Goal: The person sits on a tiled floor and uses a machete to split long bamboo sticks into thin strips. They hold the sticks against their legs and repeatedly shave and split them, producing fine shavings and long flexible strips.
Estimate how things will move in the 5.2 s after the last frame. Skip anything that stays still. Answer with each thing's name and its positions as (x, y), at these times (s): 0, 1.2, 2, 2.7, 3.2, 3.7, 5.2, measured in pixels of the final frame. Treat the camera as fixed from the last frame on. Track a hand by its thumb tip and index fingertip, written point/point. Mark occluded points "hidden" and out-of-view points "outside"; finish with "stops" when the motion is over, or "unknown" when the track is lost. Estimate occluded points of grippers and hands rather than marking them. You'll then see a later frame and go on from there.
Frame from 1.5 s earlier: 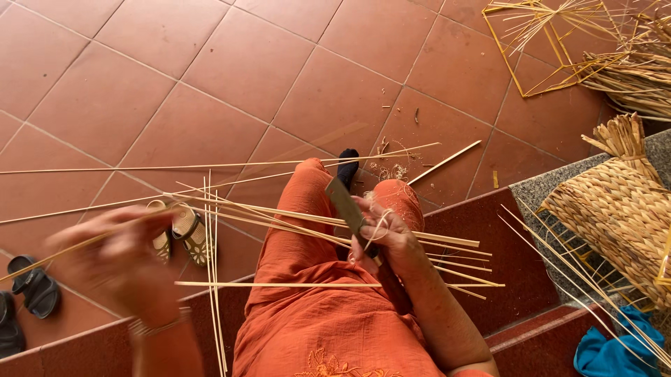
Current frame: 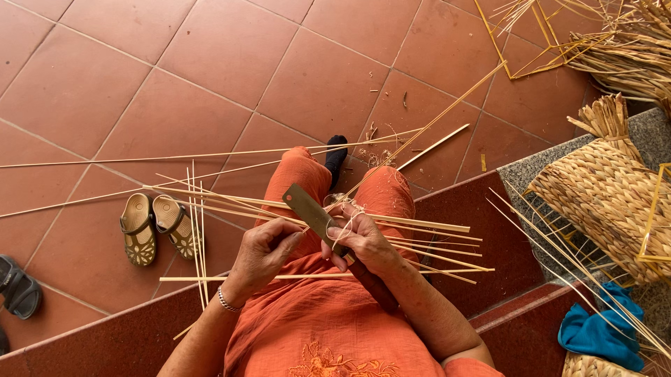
machete with wooden handle: (338, 244) (343, 231) (350, 231) (352, 229) (336, 245) (374, 218) (286, 212)
long bamboo strip: (341, 201) (295, 227) (282, 245) (258, 254) (255, 265) (241, 272) (217, 197)
left hand: (300, 237)/(303, 234) (266, 250)/(271, 244) (272, 257)/(279, 251) (268, 254)/(273, 244) (299, 246)/(305, 233) (272, 249)/(278, 243) (245, 185)/(249, 192)
right hand: (331, 228)/(321, 216) (340, 216)/(337, 205) (351, 214)/(352, 192) (348, 212)/(348, 202) (331, 229)/(325, 224) (375, 193)/(366, 188) (418, 144)/(424, 161)

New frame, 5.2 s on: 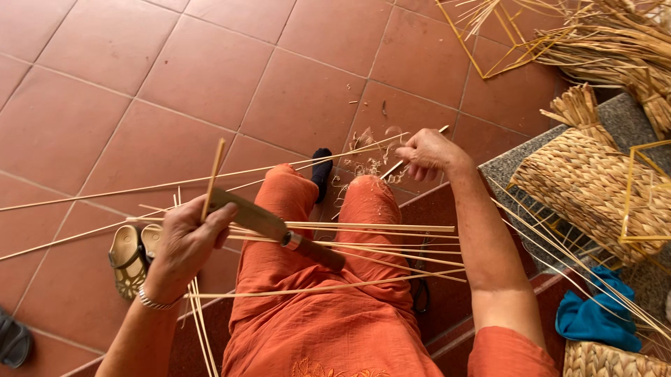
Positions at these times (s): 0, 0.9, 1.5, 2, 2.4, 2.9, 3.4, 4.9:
machete with wooden handle: (275, 230) (346, 216) (337, 248) (341, 259) (341, 262) (339, 267) (336, 266) (343, 270)
long bamboo strip: (203, 222) (174, 267) (186, 271) (183, 270) (191, 270) (187, 270) (202, 272) (227, 270)
left hand: (231, 207)/(236, 213) (250, 219)/(242, 204) (288, 247)/(292, 231) (304, 244)/(305, 237) (304, 248)/(305, 243) (305, 252)/(303, 248) (311, 257)/(309, 250) (303, 264)/(302, 261)
right hand: (399, 150)/(407, 165) (345, 214)/(334, 184) (345, 241)/(323, 219) (354, 246)/(315, 236) (357, 247)/(318, 244) (353, 254)/(316, 245) (351, 252)/(315, 241) (356, 259)/(319, 260)

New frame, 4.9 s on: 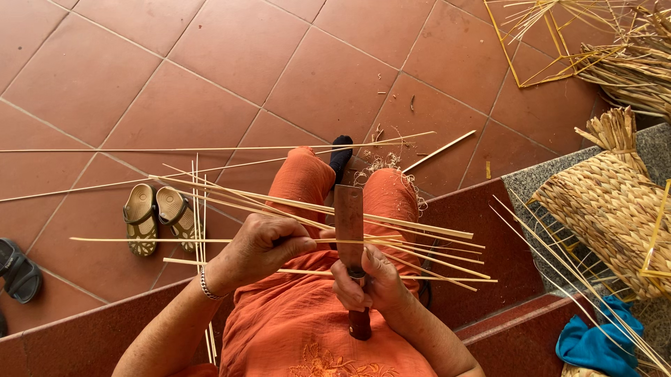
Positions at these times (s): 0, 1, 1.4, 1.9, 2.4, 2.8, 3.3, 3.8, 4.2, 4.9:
machete with wooden handle: (353, 260) (326, 290) (334, 320) (347, 370) (406, 251) (407, 215) (393, 245) (358, 215) (377, 173) (386, 150)
long bamboo strip: (239, 241) (243, 253) (206, 286) (240, 288) (300, 270) (303, 245) (336, 225) (330, 209) (332, 172) (328, 142)
left hand: (314, 247)/(312, 244) (274, 270)/(277, 261) (244, 348)/(248, 312) (260, 303)/(257, 278) (295, 274)/(290, 261) (294, 247)/(292, 242) (299, 229)/(297, 226) (304, 208)/(302, 206) (311, 174)/(309, 169) (323, 149)/(326, 148)
right hand: (368, 250)/(331, 246) (344, 286)/(310, 276) outside (375, 368)/(332, 360) (428, 248)/(382, 236) (429, 208)/(388, 196) (413, 248)/(359, 207) (376, 205)/(338, 206) (394, 152)/(359, 155) (392, 107)/(358, 110)

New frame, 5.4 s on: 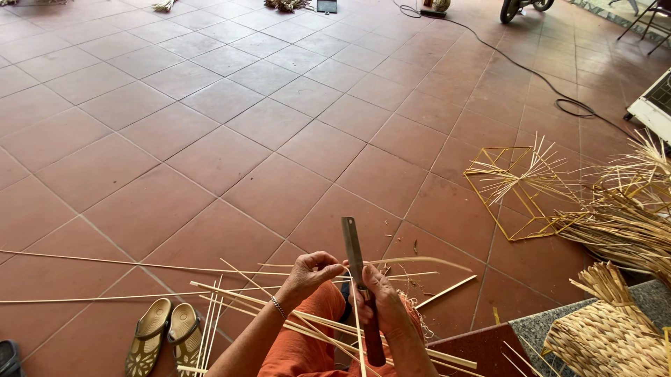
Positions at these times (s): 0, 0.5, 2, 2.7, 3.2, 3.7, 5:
machete with wooden handle: (362, 288) (376, 278) (364, 299) (349, 321) outside hidden (411, 301)
long bamboo strip: (362, 264) (362, 260) (408, 283) (446, 266) (428, 356) outside (354, 325)
left hand: (350, 263)/(350, 263) (360, 261)/(360, 263) (345, 278)/(342, 276) (357, 285)/(368, 263) (287, 364)/(292, 354) unknown
right hand: (368, 265)/(345, 263) (382, 246)/(353, 250) (377, 280)/(356, 286) (351, 292)/(333, 299) outside outside (427, 283)/(393, 276)

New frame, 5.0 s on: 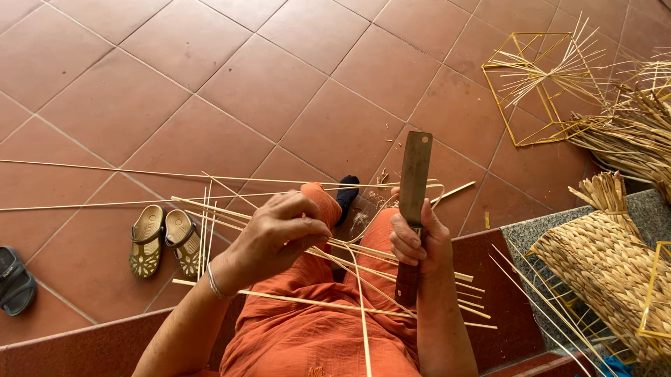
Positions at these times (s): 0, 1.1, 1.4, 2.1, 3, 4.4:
machete with wooden handle: (412, 217) (422, 204) (354, 276) (377, 243) (320, 297) (359, 257)
long bamboo strip: (351, 243) (296, 281) (366, 218) (338, 239) (325, 242) (346, 230)
left hand: (326, 239)/(325, 234) (283, 254)/(278, 248) (256, 235)/(260, 230) (287, 270)/(293, 273) (282, 290)/(289, 293) (187, 308)/(195, 299)
right hand: (431, 199)/(395, 191) (439, 184)/(406, 178) (357, 250)/(337, 255) (389, 229)/(365, 215) (318, 285)/(297, 271) (361, 245)/(343, 224)

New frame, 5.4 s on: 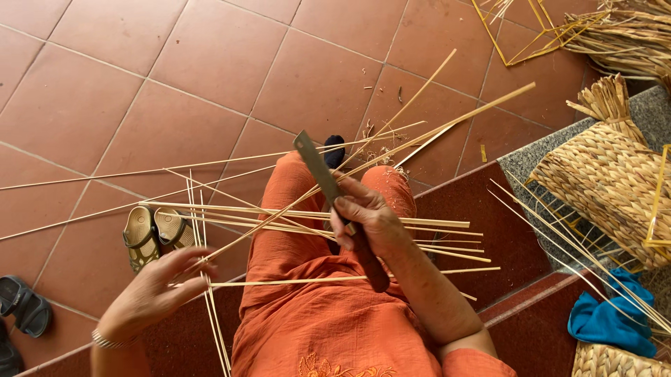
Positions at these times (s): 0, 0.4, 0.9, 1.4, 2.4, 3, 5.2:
machete with wooden handle: (341, 209) (328, 226) (326, 235) (364, 209) (451, 170) (447, 172) (422, 199)
long bamboo strip: (351, 173) (370, 166) (350, 179) (325, 191) (66, 320) (191, 264) (191, 264)
left hand: (208, 277)/(212, 251) (279, 213)/(281, 201) (271, 228)/(274, 215) (218, 249)/(219, 239) (81, 276)/(84, 271) (175, 247)/(170, 255) outside
right hand: (339, 199)/(322, 172) (328, 213)/(308, 188) (325, 220)/(301, 197) (363, 196)/(337, 172) (458, 145)/(430, 134) (447, 146)/(422, 141) (429, 176)/(405, 162)

